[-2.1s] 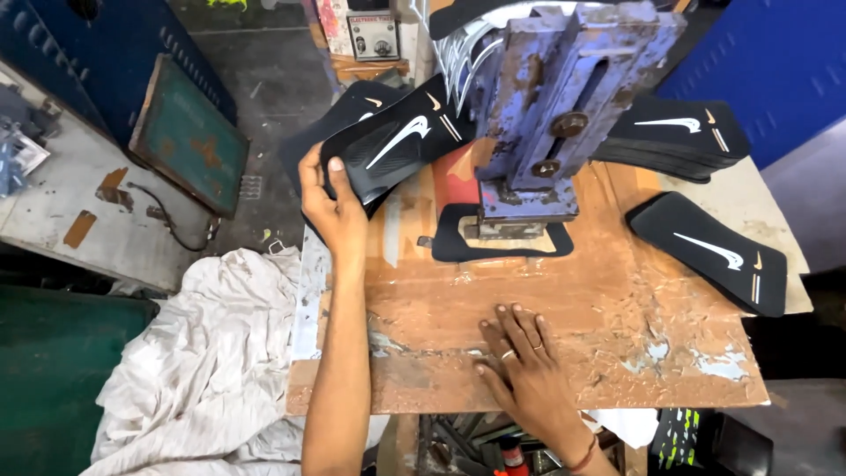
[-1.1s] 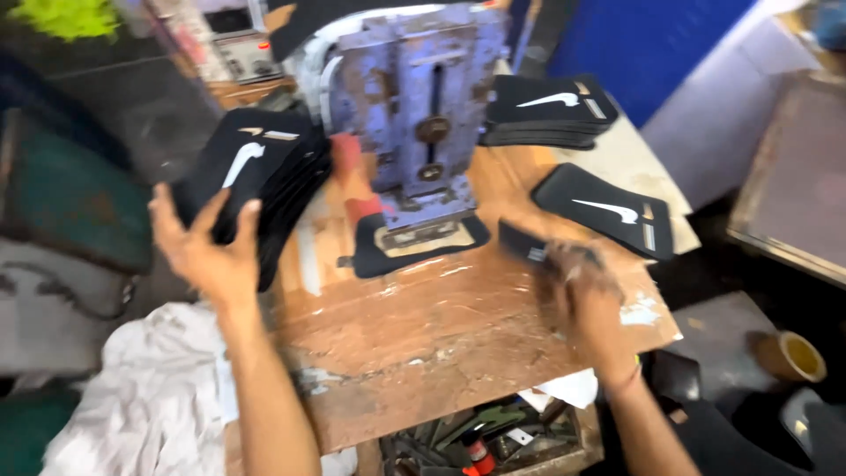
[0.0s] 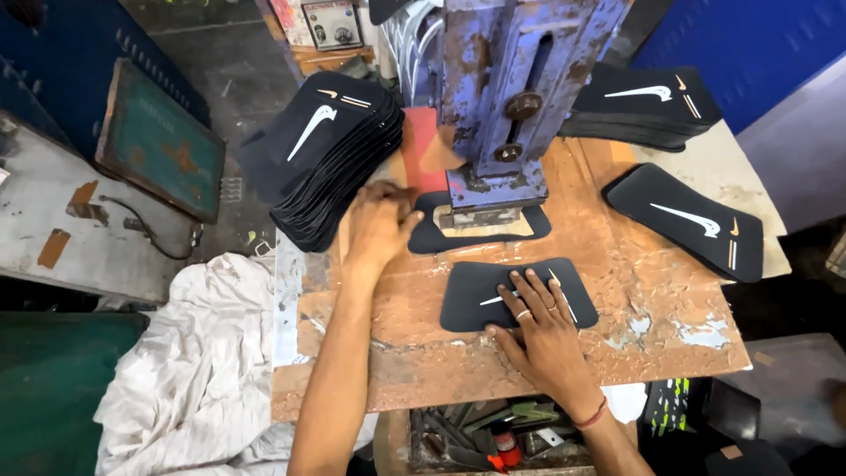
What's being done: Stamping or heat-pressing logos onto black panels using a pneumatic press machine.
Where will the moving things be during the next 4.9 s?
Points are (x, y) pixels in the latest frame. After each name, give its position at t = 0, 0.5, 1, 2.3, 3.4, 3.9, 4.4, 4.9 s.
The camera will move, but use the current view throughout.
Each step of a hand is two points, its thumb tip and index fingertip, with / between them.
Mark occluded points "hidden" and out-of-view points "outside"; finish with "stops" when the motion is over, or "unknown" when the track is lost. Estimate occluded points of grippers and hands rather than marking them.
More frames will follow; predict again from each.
black panel with white swoosh: (480, 226) (446, 199) (364, 154) (322, 102) (307, 126) stops
black panel with white swoosh: (518, 295) (507, 291) (482, 226) (483, 227) (483, 227) (483, 227) (446, 197) (382, 152)
black panel with white swoosh: (685, 221) (685, 221) (685, 221) hidden (524, 292) (526, 299) (503, 285) (481, 224)
left hand: (418, 217)/(410, 195) (413, 195)/(407, 184) (315, 164)/(310, 152) (238, 133)/(221, 117) (367, 165)/(365, 162) (427, 223)/(420, 203) (410, 189)/(406, 180) (328, 166)/(325, 155)
right hand: (492, 332)/(505, 290) (456, 371)/(464, 309) (419, 294)/(428, 242) (566, 297)/(577, 261) (499, 326)/(508, 291) (501, 333)/(510, 296) (452, 365)/(461, 303) (421, 298)/(431, 247)

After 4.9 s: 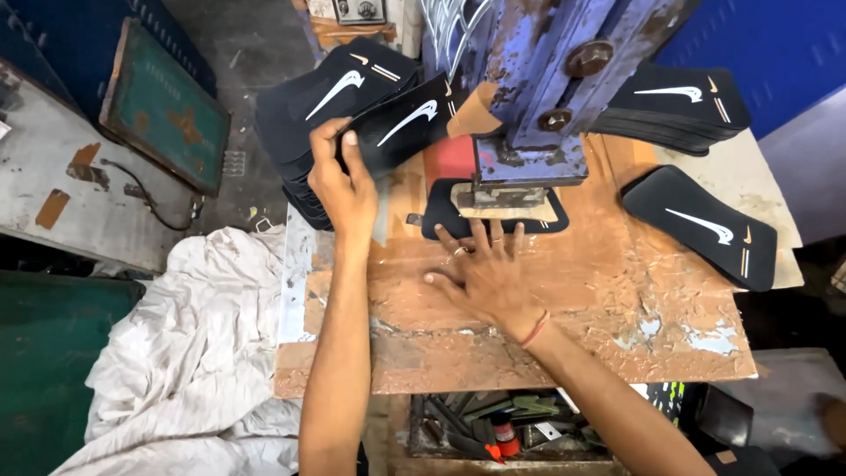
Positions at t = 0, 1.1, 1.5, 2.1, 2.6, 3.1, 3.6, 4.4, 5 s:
black panel with white swoosh: (403, 126) (373, 107) (332, 92) stops
black panel with white swoosh: (496, 209) (500, 215) (500, 215) (500, 215) (500, 215) (498, 216) (461, 161) (351, 121) (353, 124)
black panel with white swoosh: (701, 225) (701, 225) (684, 227) (550, 288) (547, 290) (550, 291) (548, 291) (541, 286) (541, 286)
left hand: (346, 135)/(344, 124) (300, 129)/(287, 111) (281, 88)/(262, 73) (398, 147)/(394, 143) (426, 180)/(419, 170) (437, 201)/(433, 184) (404, 155)/(407, 148) (273, 134)/(267, 119) (270, 137)/(264, 119)
right hand: (428, 279)/(441, 228) (489, 343)/(494, 299) (664, 252)/(683, 218) (504, 324)/(524, 277) (502, 325)/(522, 280) (503, 327)/(524, 281) (504, 326)/(524, 281) (499, 319)/(516, 276) (500, 318)/(516, 277)

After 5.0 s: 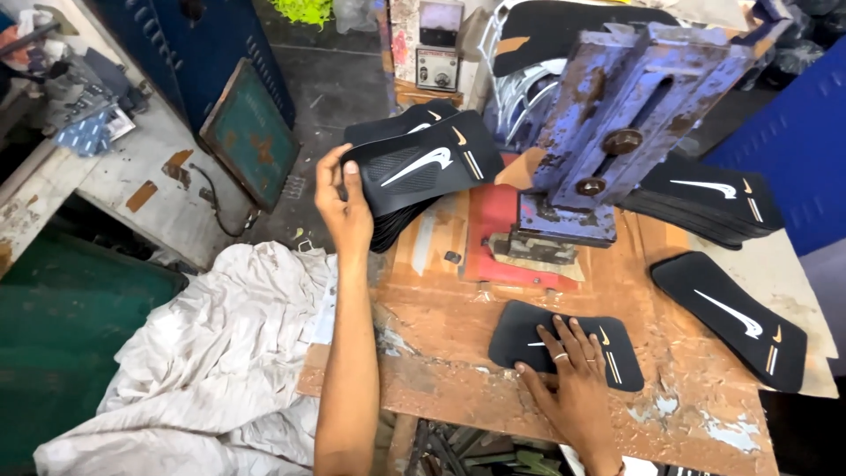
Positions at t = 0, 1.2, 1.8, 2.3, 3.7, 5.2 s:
black panel with white swoosh: (420, 164) (422, 144) stops
black panel with white swoosh: (566, 345) (562, 305) (541, 271) stops
left hand: (350, 163)/(348, 148) (372, 129)/(365, 99) (450, 270)/(471, 266) (453, 272)/(472, 265) (449, 273)/(471, 267) (455, 276)/(457, 264)
right hand: (520, 368)/(542, 330) (492, 369)/(511, 315) (482, 325)/(497, 285) (476, 324)/(491, 286) (480, 317)/(493, 285) (466, 318)/(483, 278)

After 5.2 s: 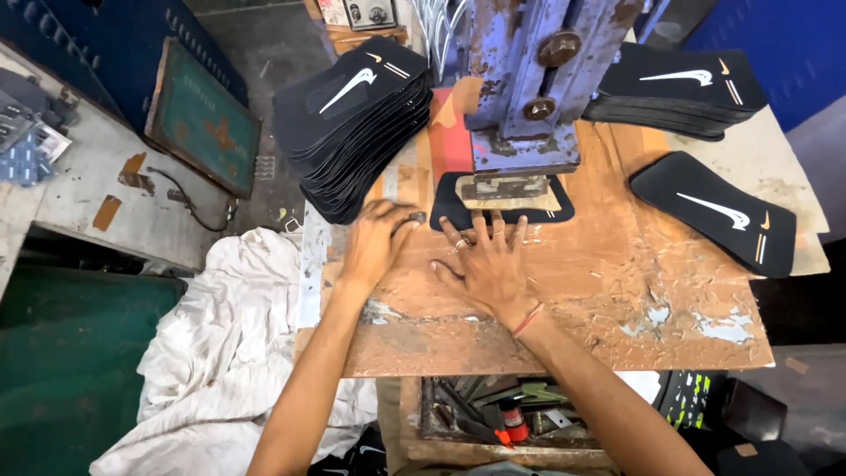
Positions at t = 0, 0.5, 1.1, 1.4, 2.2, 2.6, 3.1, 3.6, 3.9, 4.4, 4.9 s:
black panel with white swoosh: (502, 202) (504, 201) (504, 200) (502, 200) (495, 203) (495, 203) (495, 203) (495, 203) (495, 203) (495, 203) (449, 151)
black panel with white swoosh: (714, 212) (714, 212) (714, 212) (714, 212) (714, 212) (714, 212) (642, 250) (540, 268) (541, 273) (541, 274) (519, 252)
left hand: (415, 225)/(415, 212) (421, 218)/(421, 206) (420, 205)/(425, 205) (419, 206)/(421, 201) (391, 113)/(388, 113) (375, 137)/(372, 142) (368, 133)/(364, 132) (368, 130)/(368, 145) (392, 144)/(388, 139) (438, 195)/(432, 176) (407, 144)/(408, 139)
right hand: (434, 265)/(444, 221) (430, 267)/(437, 217) (432, 268)/(437, 219) (435, 268)/(439, 220) (499, 337)/(503, 296) (509, 330)/(513, 292) (629, 276)/(634, 247) (509, 307)/(524, 267) (511, 310)/(526, 270) (510, 312)/(524, 271) (465, 330)/(479, 270)

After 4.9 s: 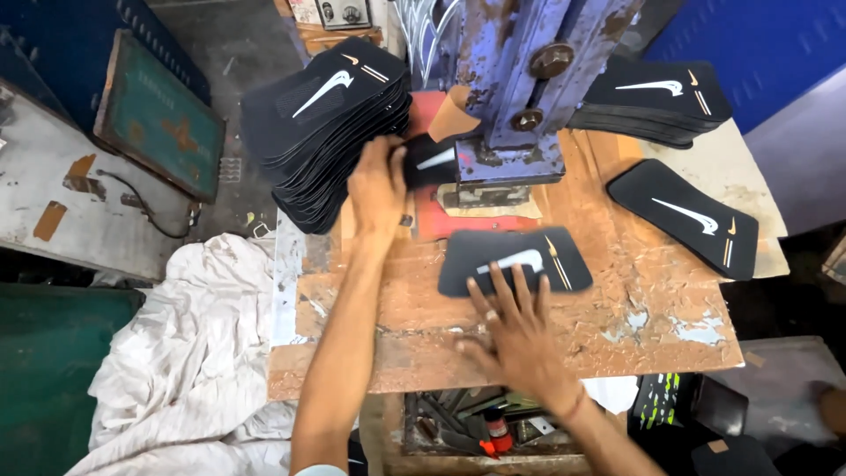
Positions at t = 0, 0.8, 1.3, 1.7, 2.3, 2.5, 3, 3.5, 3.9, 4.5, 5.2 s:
black panel with white swoosh: (443, 157) (382, 126) (381, 121) (369, 118) (334, 100) stops
black panel with white swoosh: (516, 262) (487, 203) (490, 208) (490, 208) (490, 208) (490, 208) (490, 208) (490, 208) (495, 206) (392, 268) (383, 276)
black panel with white swoosh: (685, 216) (685, 216) (685, 216) (685, 216) (680, 209) (559, 289) (531, 276) (534, 275) (537, 276) (534, 282) (525, 282)
left hand: (398, 149)/(399, 144) (313, 129)/(310, 118) (307, 129)/(303, 116) (289, 132)/(282, 118) (333, 100)/(336, 92) (378, 140)/(381, 135) (391, 149)/(384, 155) (431, 195)/(416, 189) (438, 185)/(432, 177) (331, 249)/(337, 238) (323, 268)/(331, 258)
right hand: (460, 341)/(474, 280) (435, 279)/(444, 228) (483, 336)/(487, 294) (485, 335)/(488, 297) (649, 242)/(655, 224) (539, 322)/(544, 297) (497, 316)/(505, 283) stops

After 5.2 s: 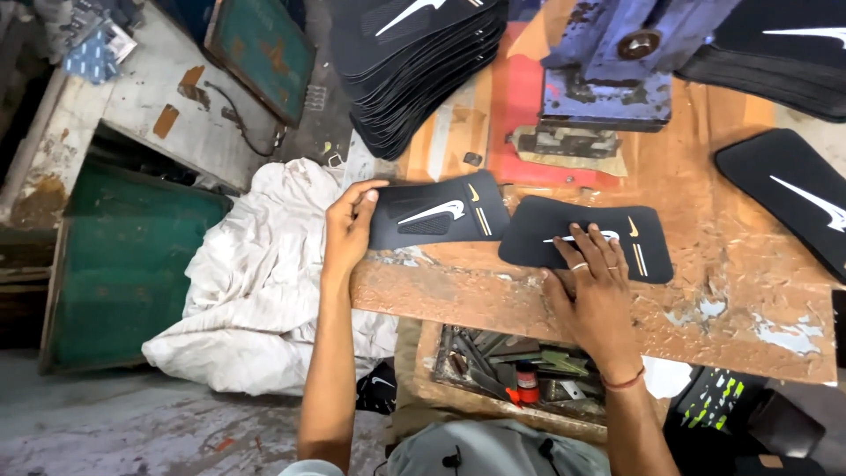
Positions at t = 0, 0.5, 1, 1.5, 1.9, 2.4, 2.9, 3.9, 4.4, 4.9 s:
left hand: (376, 193)/(385, 185) (421, 266)/(431, 262) (517, 344)/(512, 327) (515, 368)/(511, 351) (510, 345)/(517, 345) (419, 253)/(395, 221) (403, 244)/(377, 207) (393, 237)/(386, 223) (392, 239)/(384, 226) (379, 233)/(378, 219)
right hand: (546, 276)/(557, 245) (555, 285)/(561, 263) (531, 352)/(530, 335) (525, 371)/(527, 362) (550, 350)/(544, 345) (554, 343)/(554, 328) (573, 297)/(575, 288) stops

